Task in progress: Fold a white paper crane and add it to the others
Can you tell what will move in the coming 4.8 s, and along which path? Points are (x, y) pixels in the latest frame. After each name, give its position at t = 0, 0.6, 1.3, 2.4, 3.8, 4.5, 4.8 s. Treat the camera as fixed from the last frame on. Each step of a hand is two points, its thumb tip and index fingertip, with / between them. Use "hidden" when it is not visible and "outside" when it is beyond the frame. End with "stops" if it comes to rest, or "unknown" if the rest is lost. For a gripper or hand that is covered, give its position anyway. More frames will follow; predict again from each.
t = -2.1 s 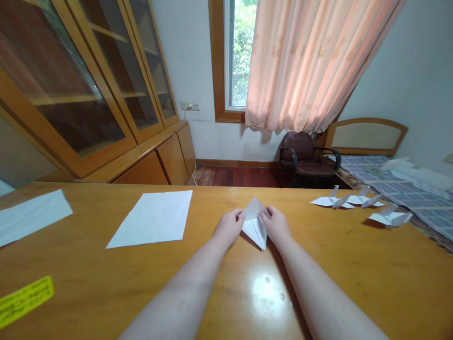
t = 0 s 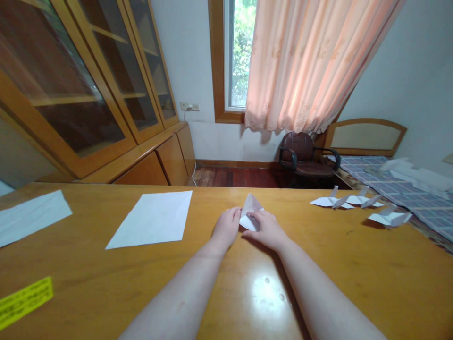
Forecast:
left hand: (239, 211)/(244, 210) (240, 223)/(245, 215) (241, 225)/(244, 216) (243, 219)/(243, 218) stops
right hand: (244, 236)/(247, 215) (246, 228)/(247, 214) (246, 227)/(248, 214) (251, 221)/(249, 225) stops

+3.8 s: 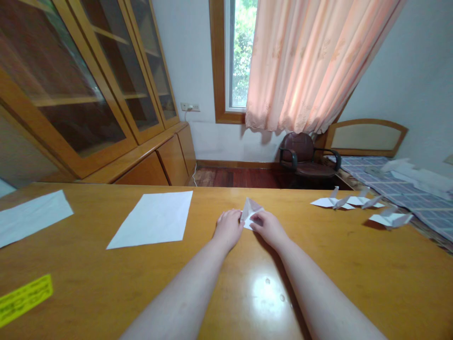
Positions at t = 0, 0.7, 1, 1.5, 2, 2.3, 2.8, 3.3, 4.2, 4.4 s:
partly folded white paper crane: (249, 214) (248, 214) (248, 216) (249, 217) (246, 220) (249, 224) (252, 227) (250, 227) stops
left hand: (243, 222)/(244, 215) (242, 221)/(244, 217) (242, 221)/(244, 215) (243, 221)/(242, 221) (242, 219)/(240, 222) (243, 219)/(238, 223) (245, 221)/(241, 226) stops
right hand: (252, 225)/(251, 221) (252, 223)/(250, 221) (251, 223)/(249, 224) (248, 230)/(246, 231) (248, 231)/(244, 232) (256, 218)/(254, 214) (260, 217)/(260, 221) (256, 217)/(258, 221) (250, 222)/(252, 225) (250, 221)/(251, 225)

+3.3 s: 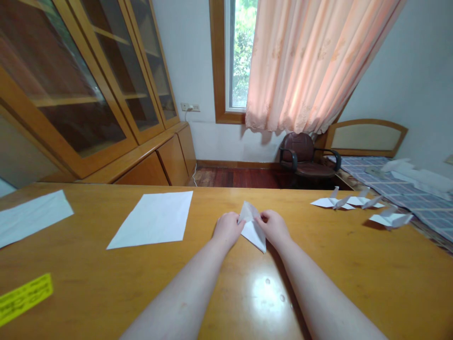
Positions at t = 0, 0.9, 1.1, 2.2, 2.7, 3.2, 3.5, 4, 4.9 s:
partly folded white paper crane: (251, 227) (249, 229) (249, 229) (250, 231) (249, 231) (250, 233) (250, 235) (253, 240) (253, 241)
left hand: (245, 220)/(241, 226) (245, 220)/(241, 225) (244, 220)/(241, 226) (246, 223)/(244, 224) (245, 223)/(244, 223) (248, 223)/(242, 225) (250, 224)/(243, 228) (251, 230)/(249, 232) (251, 231)/(250, 232)
right hand: (257, 217)/(258, 221) (250, 222)/(252, 225) (250, 221)/(251, 225) (250, 223)/(249, 225) (256, 220)/(255, 218) (254, 220)/(256, 224) (250, 221)/(254, 225) (252, 218)/(251, 224) (257, 217)/(254, 218)

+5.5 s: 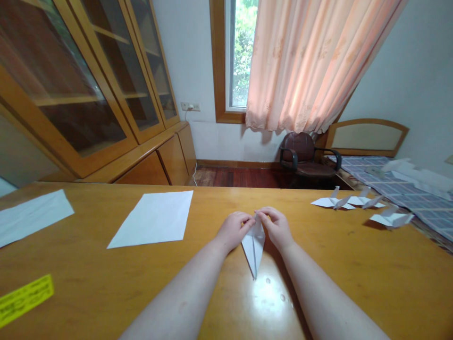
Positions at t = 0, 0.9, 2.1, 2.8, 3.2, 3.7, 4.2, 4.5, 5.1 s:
partly folded white paper crane: (253, 244) (253, 245) (247, 254) (248, 254) (250, 254) (252, 254) (252, 254) (252, 253) (250, 248)
right hand: (259, 214)/(256, 216) (259, 214)/(258, 215) (257, 217)/(254, 219) (257, 215)/(257, 219) (255, 216)/(256, 221) (255, 216)/(256, 220) (254, 216)/(254, 221) (254, 216)/(254, 221) (251, 218)/(251, 222)

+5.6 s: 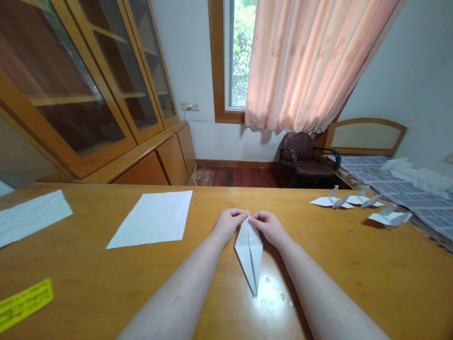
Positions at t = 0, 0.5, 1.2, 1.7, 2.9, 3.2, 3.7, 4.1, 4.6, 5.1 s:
partly folded white paper crane: (249, 249) (249, 251) (252, 254) (252, 249) (251, 240) (250, 240) (250, 238) (252, 234) stops
right hand: (249, 220)/(251, 223) (247, 227)/(248, 232) (247, 232)/(250, 236) (248, 224)/(248, 229) (249, 220)/(249, 225) (248, 221)/(248, 225) (248, 224)/(248, 228) (250, 219)/(250, 224) (249, 220)/(248, 222) (252, 217)/(252, 222)

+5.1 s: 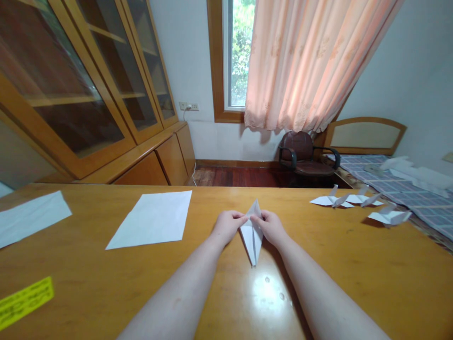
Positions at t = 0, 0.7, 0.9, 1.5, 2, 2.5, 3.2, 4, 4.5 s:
right hand: (252, 217)/(252, 221) (255, 214)/(255, 217) (255, 215)/(254, 218) (254, 215)/(253, 218) (254, 215)/(253, 217) (260, 211)/(258, 214) (264, 210)/(264, 200) (254, 218)/(253, 219) (262, 212)/(261, 213)

